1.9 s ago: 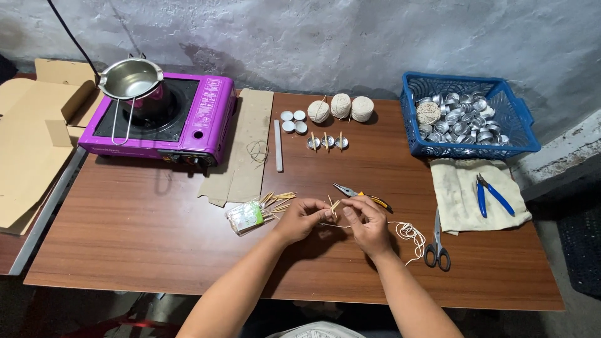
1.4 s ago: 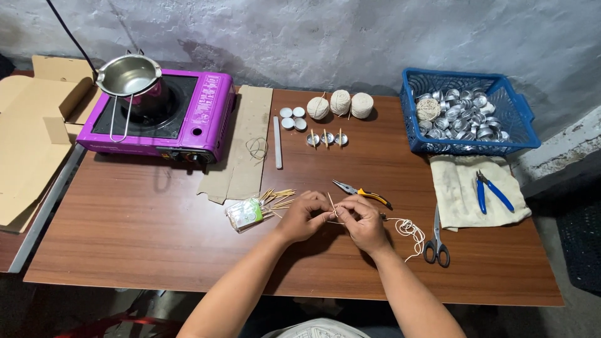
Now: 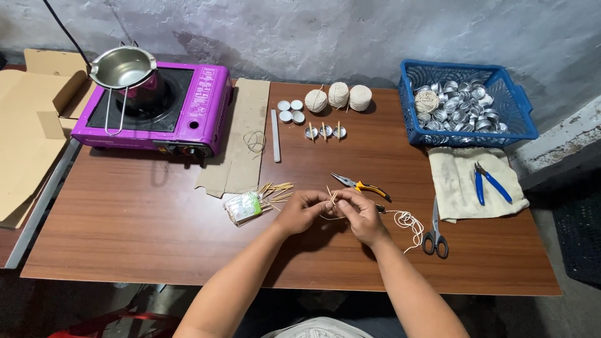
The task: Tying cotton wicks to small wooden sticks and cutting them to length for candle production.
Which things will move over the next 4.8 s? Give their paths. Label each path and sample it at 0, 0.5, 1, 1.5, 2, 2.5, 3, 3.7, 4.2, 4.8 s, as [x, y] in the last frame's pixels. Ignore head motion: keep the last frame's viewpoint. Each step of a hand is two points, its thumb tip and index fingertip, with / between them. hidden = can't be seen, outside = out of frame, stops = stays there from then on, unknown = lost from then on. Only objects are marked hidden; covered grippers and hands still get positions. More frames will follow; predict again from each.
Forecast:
small wooden sticks tied with wick: [332, 200] [333, 203] [335, 202] [335, 205] [334, 206] [315, 188] [325, 197] [337, 208] [335, 203] [337, 210]
left hand: [333, 205]/[337, 204] [337, 210]/[337, 211] [340, 210]/[339, 211] [338, 210]/[339, 210] [337, 212]/[339, 212] [316, 190]/[318, 192] [326, 205]/[327, 203] [338, 216]/[338, 216] [337, 211]/[336, 211] [339, 218]/[338, 218]
right hand: [340, 200]/[333, 197] [334, 204]/[331, 205] [336, 202]/[334, 204] [339, 198]/[333, 196] [335, 198]/[332, 200] [318, 216]/[320, 196] [354, 190]/[356, 186] [357, 193]/[354, 193] [340, 204]/[340, 201] [336, 216]/[345, 215]

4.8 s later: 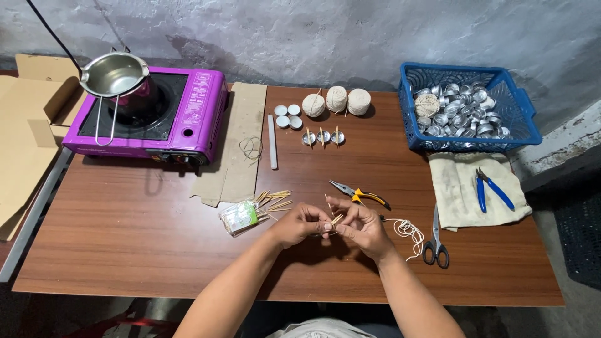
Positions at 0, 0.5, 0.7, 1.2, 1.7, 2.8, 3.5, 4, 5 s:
left hand: [338, 229]/[337, 229] [336, 227]/[335, 228] [337, 228]/[336, 229] [339, 229]/[337, 231] [334, 224]/[332, 226] [331, 225]/[329, 226] [331, 220]/[329, 222] stops
right hand: [336, 227]/[345, 226] [335, 227]/[344, 225] [337, 225]/[343, 224] [336, 223]/[331, 219] [335, 221]/[332, 221] [332, 223]/[330, 214] [338, 216]/[342, 213] [337, 216]/[340, 216] [341, 217]/[337, 214]

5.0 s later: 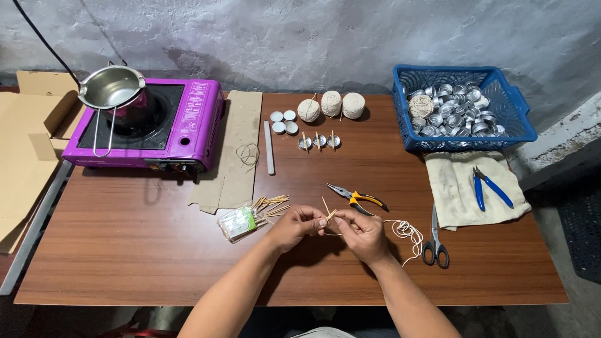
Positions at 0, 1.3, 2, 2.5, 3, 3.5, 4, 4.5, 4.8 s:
right hand: [338, 220]/[334, 217] [335, 215]/[331, 212] [340, 214]/[331, 214] [329, 219]/[323, 208] [329, 222]/[323, 213] [336, 214]/[326, 223] [333, 216]/[323, 217] [327, 222]/[324, 219] [329, 219]/[328, 222]

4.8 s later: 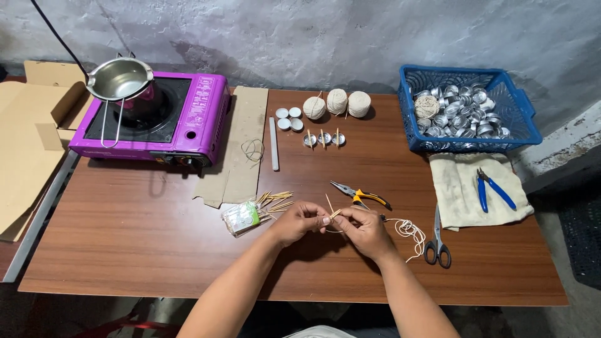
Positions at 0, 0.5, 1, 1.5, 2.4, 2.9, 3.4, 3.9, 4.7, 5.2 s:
right hand: [333, 216]/[332, 219] [335, 220]/[335, 222] [336, 218]/[339, 226] [338, 217]/[336, 225] [338, 218]/[339, 226] [341, 215]/[340, 223] [339, 215]/[338, 225] [341, 219]/[342, 210] [340, 212]/[340, 213] [349, 212]/[342, 203]

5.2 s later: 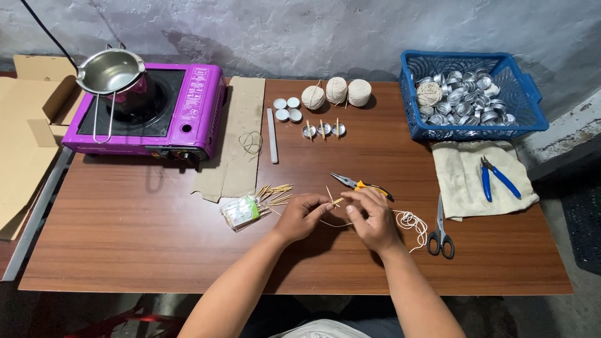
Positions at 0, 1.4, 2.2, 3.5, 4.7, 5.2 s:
black-handled scissors: [440, 232] [383, 244] [367, 248] [358, 245] [411, 224] [446, 239]
right hand: [350, 205]/[343, 196] [380, 263]/[371, 243] [374, 272]/[359, 242] [359, 257]/[347, 249] [411, 238]/[413, 225] [442, 252]/[453, 254]

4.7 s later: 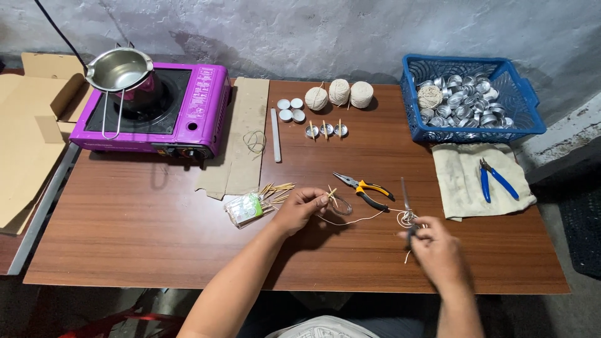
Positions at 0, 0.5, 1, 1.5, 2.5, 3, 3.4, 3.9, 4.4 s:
small wooden sticks tied with wick: [332, 193] [334, 196] [338, 201] [338, 200] [342, 202] [341, 204] [342, 207] [341, 214] [336, 217]
black-handled scissors: [410, 221] [444, 236] [439, 234] stops
left hand: [328, 199]/[330, 206] [329, 201]/[334, 204] [332, 205]/[336, 204] [331, 203]/[335, 204] [333, 206]/[336, 207] stops
right hand: [410, 236]/[412, 223] [440, 250]/[451, 251] [443, 250]/[445, 248] [354, 203]/[348, 194] [345, 202]/[345, 203] [341, 204]/[341, 204] [342, 207]/[341, 212] [342, 213]/[341, 217] [338, 216]/[338, 218]

